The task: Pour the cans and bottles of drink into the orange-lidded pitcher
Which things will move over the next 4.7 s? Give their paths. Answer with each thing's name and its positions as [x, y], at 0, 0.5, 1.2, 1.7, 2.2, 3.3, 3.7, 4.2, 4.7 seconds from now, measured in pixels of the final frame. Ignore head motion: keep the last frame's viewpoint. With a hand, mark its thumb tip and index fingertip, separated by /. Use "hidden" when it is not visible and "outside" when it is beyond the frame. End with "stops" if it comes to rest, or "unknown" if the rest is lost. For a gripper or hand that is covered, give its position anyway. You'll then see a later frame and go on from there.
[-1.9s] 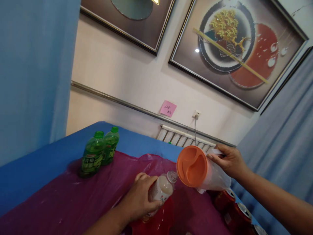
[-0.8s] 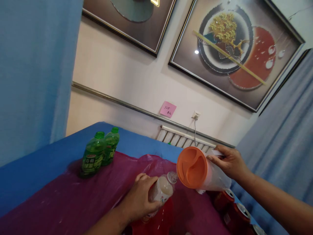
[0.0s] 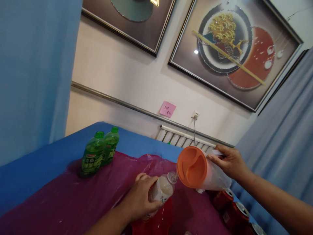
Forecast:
clear pitcher with orange lid: [204, 172] [204, 171] [203, 172] [204, 172] [204, 172] [205, 174] [204, 174] [205, 177] [196, 183]
clear bottle with white printed label: [161, 193] [161, 192] [161, 192] [161, 192] [161, 192] [162, 193] [162, 194] [162, 194] [159, 185]
left hand: [160, 206]/[161, 187] [160, 206]/[161, 187] [160, 206]/[161, 187] [160, 206]/[161, 187] [160, 206]/[161, 187] [159, 208]/[161, 188] [160, 207]/[162, 188] [159, 207]/[161, 188] [159, 191]/[157, 170]
right hand: [207, 155]/[217, 160] [207, 155]/[217, 161] [207, 156]/[218, 162] [207, 156]/[218, 162] [207, 156]/[219, 162] [207, 157]/[220, 163] [207, 158]/[219, 164] [208, 162]/[220, 168] [214, 169]/[215, 184]

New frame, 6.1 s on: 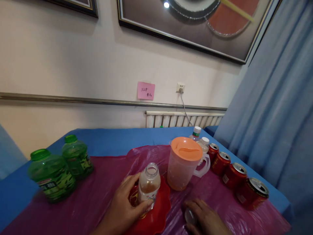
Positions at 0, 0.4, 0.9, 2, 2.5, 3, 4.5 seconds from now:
clear bottle with white printed label: [148, 187] [151, 194] [152, 199] [151, 202] [152, 201] [152, 201] [191, 207]
white bottle cap: [190, 217] [179, 186] [164, 191] [161, 197] [165, 193] [163, 195] [217, 197]
left hand: [148, 198]/[145, 175] [150, 206]/[153, 181] [150, 213]/[156, 190] [153, 215]/[155, 188] [151, 215]/[154, 188] [150, 212]/[154, 188] [147, 215]/[146, 182]
right hand: [192, 222]/[182, 205] [179, 195]/[183, 180] [166, 200]/[168, 185] [160, 223]/[169, 184] [167, 225]/[174, 176] [170, 206]/[169, 180] [201, 223]/[211, 186]

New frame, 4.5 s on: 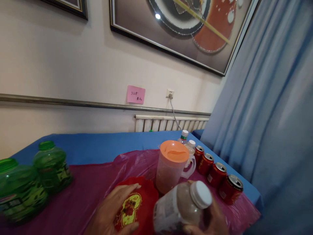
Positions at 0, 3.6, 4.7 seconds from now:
clear bottle with white printed label: [179, 208] [197, 166] [197, 166]
white bottle cap: [201, 195] [201, 154] [201, 154]
green plastic tea bottle: [20, 195] [147, 207] [121, 190]
left hand: [135, 224]/[134, 189] [154, 227]/[143, 188] [125, 194]/[120, 176]
right hand: [188, 225]/[197, 186] [185, 213]/[183, 197] [188, 152]/[190, 162]

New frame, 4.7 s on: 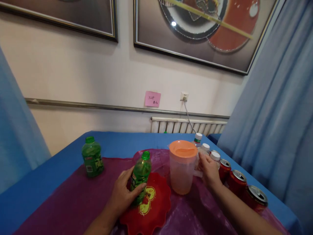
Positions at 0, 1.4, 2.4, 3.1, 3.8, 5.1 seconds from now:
clear pitcher with orange lid: [183, 167] [173, 151] [171, 152] [170, 153] stops
green plastic tea bottle: [140, 178] [144, 183] stops
left hand: [143, 182]/[139, 166] [145, 194]/[143, 174] stops
right hand: [200, 152]/[202, 163] [173, 129]/[188, 132] [170, 131]/[187, 132] stops

